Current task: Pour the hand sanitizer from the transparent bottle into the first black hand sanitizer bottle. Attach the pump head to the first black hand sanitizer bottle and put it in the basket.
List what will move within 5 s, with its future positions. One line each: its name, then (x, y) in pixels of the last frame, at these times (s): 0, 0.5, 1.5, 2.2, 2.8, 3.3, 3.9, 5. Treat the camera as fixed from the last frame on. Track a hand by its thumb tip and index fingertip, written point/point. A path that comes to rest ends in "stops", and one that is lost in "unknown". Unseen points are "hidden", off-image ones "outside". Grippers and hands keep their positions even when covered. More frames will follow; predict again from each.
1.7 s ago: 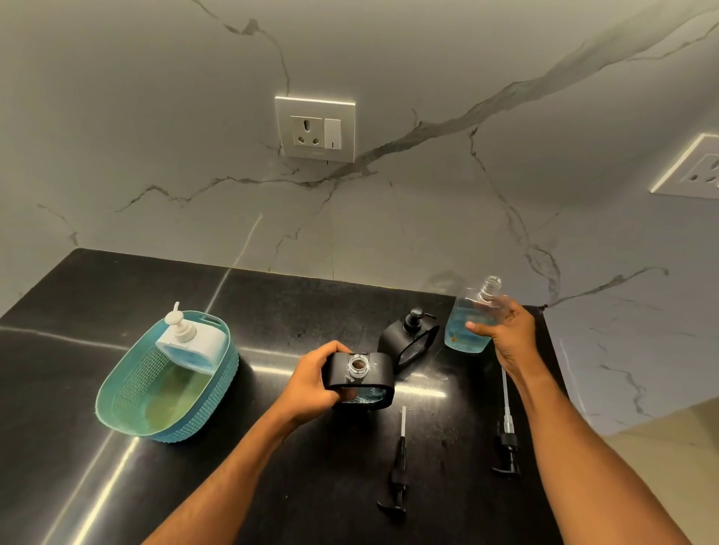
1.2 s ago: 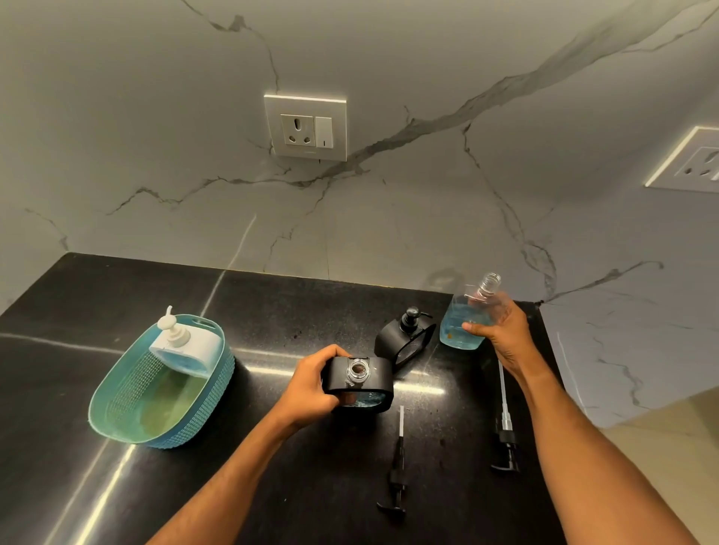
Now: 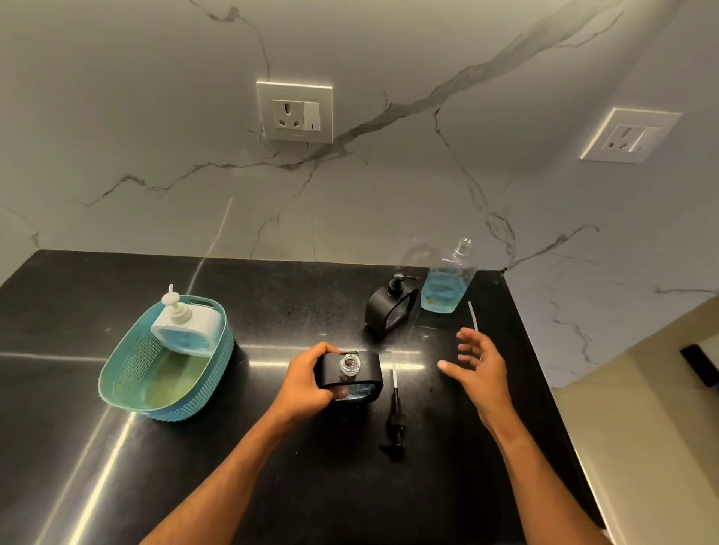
black rectangular dispenser bottle: (349, 376) (338, 407) (339, 411) (338, 408) (328, 408) stops
black pump head with short tube: (395, 420) (396, 410) (403, 378) (361, 385) (348, 386) stops
left hand: (343, 394)/(339, 365) (333, 425)/(329, 395) (334, 427)/(330, 397) (336, 425)/(335, 389) (343, 420)/(338, 382) stops
right hand: (439, 367)/(459, 333) (388, 416)/(403, 396) (392, 393)/(394, 369) (353, 407)/(345, 378) (325, 410)/(343, 394) (332, 416)/(346, 360) (330, 412)/(342, 364) (324, 400)/(344, 396)

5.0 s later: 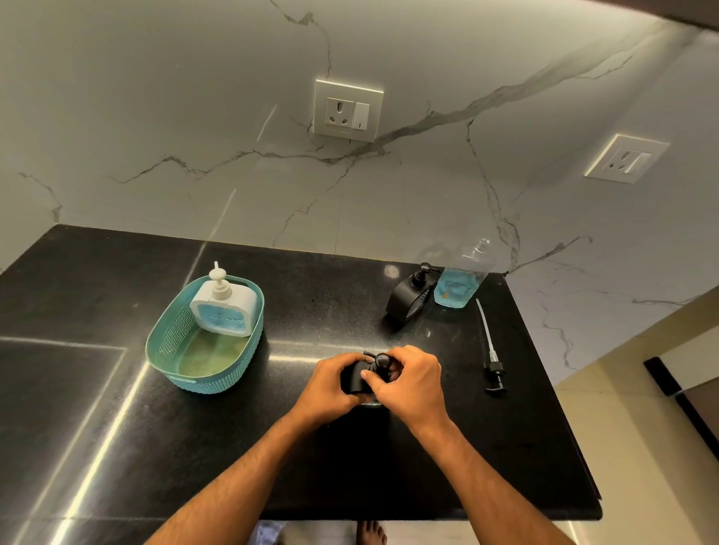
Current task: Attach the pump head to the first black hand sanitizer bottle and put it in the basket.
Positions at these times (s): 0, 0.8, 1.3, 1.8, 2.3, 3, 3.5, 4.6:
black rectangular dispenser bottle: (366, 382) (370, 383) (357, 372) (255, 317) (215, 319) (221, 327) stops
black pump head with short tube: (381, 364) (378, 365) (363, 353) (254, 286) (212, 292) (213, 304) stops
left hand: (378, 396)/(375, 363) (369, 399)/(364, 359) (342, 383)/(342, 346) (222, 323)/(220, 276) (180, 327)/(187, 287) (194, 346)/(196, 292) (193, 331)/(196, 281) (207, 344)/(195, 284)
right hand: (364, 375)/(383, 371) (372, 394)/(385, 362) (369, 392)/(370, 354) (260, 333)/(267, 294) (211, 333)/(223, 304) (212, 346)/(234, 314) (226, 348)/(234, 304) (219, 345)/(232, 306)

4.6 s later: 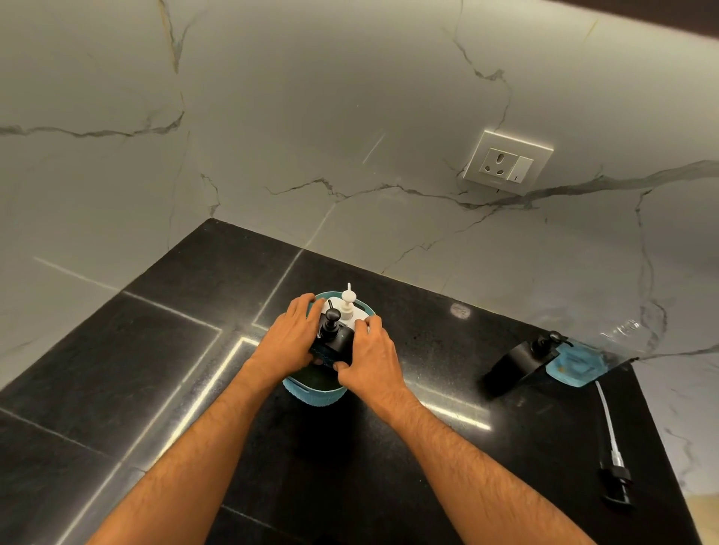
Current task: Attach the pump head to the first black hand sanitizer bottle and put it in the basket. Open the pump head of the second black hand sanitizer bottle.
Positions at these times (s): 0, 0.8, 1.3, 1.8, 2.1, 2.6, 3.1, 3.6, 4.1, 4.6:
black rounded dispenser bottle: (521, 362) (521, 362) (521, 362) (521, 362) (526, 362) (523, 367) (502, 399) (487, 413) (487, 409) (495, 409)
black pump head with short tube: (548, 342) (548, 342) (548, 342) (548, 342) (544, 341) (542, 347) (511, 380) (526, 402) (526, 397) (531, 397)
left hand: (320, 358)/(322, 300) (330, 369)/(321, 319) (441, 377)/(430, 320) (529, 384)/(511, 337) (533, 380)/(511, 341) (522, 382)/(517, 361) (506, 416)/(498, 386) (492, 422)/(499, 405) (503, 426)/(498, 403) (509, 426)/(507, 402)
right hand: (334, 364)/(353, 329) (343, 370)/(364, 331) (438, 371)/(470, 334) (533, 383)/(566, 358) (538, 380)/(567, 349) (542, 385)/(559, 354) (523, 416)/(535, 387) (498, 406)/(522, 404) (499, 398)/(518, 377) (518, 414)/(522, 362)

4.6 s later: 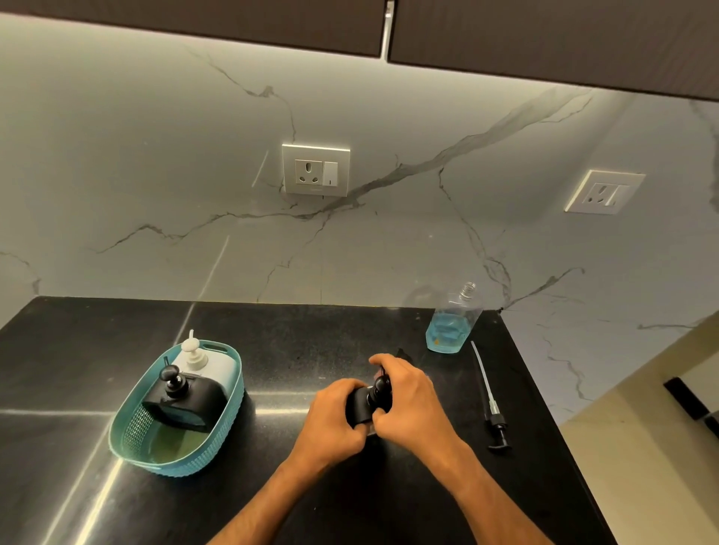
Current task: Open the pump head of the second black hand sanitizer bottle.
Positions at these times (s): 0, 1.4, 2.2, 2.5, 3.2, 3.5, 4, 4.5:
black rounded dispenser bottle: (366, 408) (374, 422) (375, 405) (371, 396) (373, 391) (369, 396) (363, 403) (362, 406)
black pump head with short tube: (381, 389) (388, 407) (410, 382) (415, 380) (446, 386) (445, 414) (435, 435) (433, 437)
left hand: (371, 424)/(370, 399) (381, 440)/(381, 412) (370, 422)/(367, 391) (365, 413)/(363, 384) (376, 411)/(366, 384) (377, 417)/(361, 398) (382, 422)/(358, 401) (376, 432)/(357, 404)
right hand: (375, 410)/(371, 357) (372, 417)/(383, 398) (399, 396)/(403, 375) (404, 391)/(408, 367) (435, 396)/(447, 386) (434, 426)/(449, 422) (423, 451)/(436, 439) (419, 450)/(434, 433)

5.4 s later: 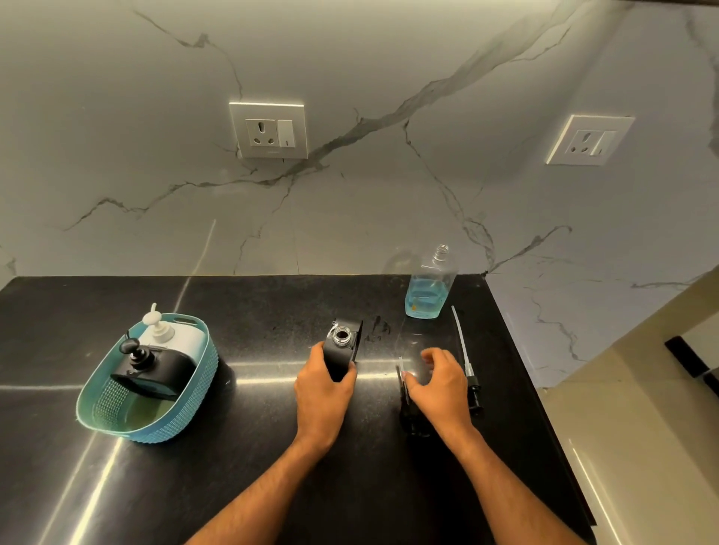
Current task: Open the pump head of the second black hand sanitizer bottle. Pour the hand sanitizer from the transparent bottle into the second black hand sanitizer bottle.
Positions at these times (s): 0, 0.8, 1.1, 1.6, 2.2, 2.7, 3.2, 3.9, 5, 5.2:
transparent sanitizer bottle: (430, 284) (432, 282) (431, 284) (430, 292) (400, 302) (381, 330) (377, 345) (371, 345) (368, 340) (367, 342)
black rounded dispenser bottle: (342, 346) (362, 309) (363, 306) (350, 313) (322, 328) (304, 346) (302, 357) (292, 360) stops
left hand: (356, 364)/(340, 347) (372, 321)/(358, 306) (372, 320)/(357, 304) (364, 328)/(340, 302) (345, 344)/(321, 323) (328, 368)/(306, 343) (325, 382)/(302, 354) (314, 386)/(288, 352) (310, 383)/(281, 347) (310, 384)/(281, 349)
right hand: (403, 375)/(420, 356) (425, 298)/(443, 268) (423, 298)/(438, 274) (416, 305)/(433, 287) (396, 317)/(411, 289) (381, 349)/(390, 309) (377, 367)/(383, 323) (369, 369)/(375, 322) (367, 360)/(371, 316) (365, 361)/(370, 317)

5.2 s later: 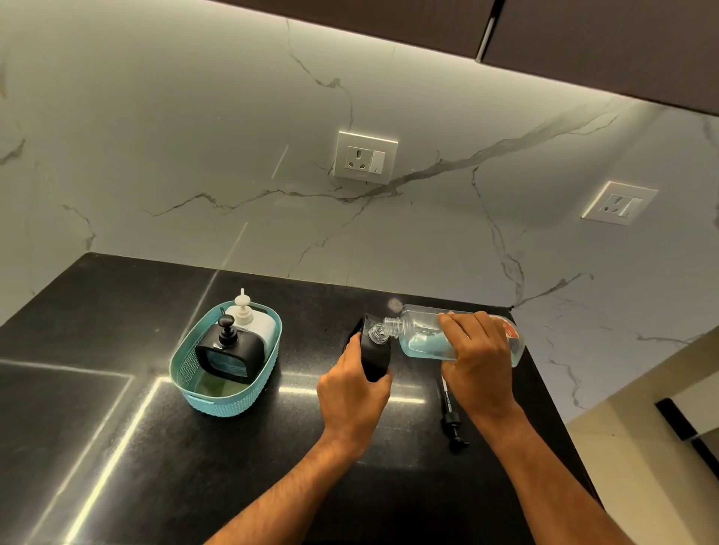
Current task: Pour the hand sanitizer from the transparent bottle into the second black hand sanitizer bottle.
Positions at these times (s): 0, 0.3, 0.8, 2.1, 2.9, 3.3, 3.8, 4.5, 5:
transparent sanitizer bottle: (454, 336) (452, 334) (449, 332) (450, 330) (451, 330) (449, 329) (444, 331) (450, 328) (474, 311)
black rounded dispenser bottle: (373, 346) (372, 346) (369, 345) (370, 345) (369, 345) (368, 344) (369, 341) (387, 335) (403, 331)
left hand: (392, 370)/(369, 337) (389, 369)/(368, 338) (387, 369)/(364, 337) (388, 368)/(363, 334) (387, 369)/(365, 335) (386, 369)/(364, 336) (383, 365)/(367, 332) (391, 343)/(382, 318) (400, 338)/(396, 314)
right hand: (436, 357)/(449, 319) (436, 356)/(446, 317) (432, 354)/(442, 316) (436, 352)/(443, 316) (438, 352)/(443, 317) (437, 352)/(442, 316) (434, 352)/(442, 317) (436, 343)/(457, 316) (464, 325)/(480, 300)

